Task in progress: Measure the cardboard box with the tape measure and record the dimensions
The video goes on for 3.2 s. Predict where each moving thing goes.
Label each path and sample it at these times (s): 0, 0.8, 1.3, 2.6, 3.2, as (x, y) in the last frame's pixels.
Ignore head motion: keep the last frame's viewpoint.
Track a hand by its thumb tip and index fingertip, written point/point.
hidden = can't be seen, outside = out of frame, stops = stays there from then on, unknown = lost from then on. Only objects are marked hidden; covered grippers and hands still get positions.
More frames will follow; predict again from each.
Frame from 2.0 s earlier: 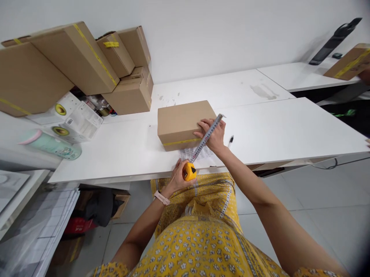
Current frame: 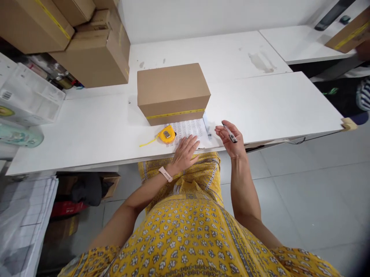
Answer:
black and white pen: (230, 133) (216, 128) (219, 129) stops
right hand: (224, 129)/(223, 124) (202, 129)/(205, 131) (205, 132)/(210, 135) stops

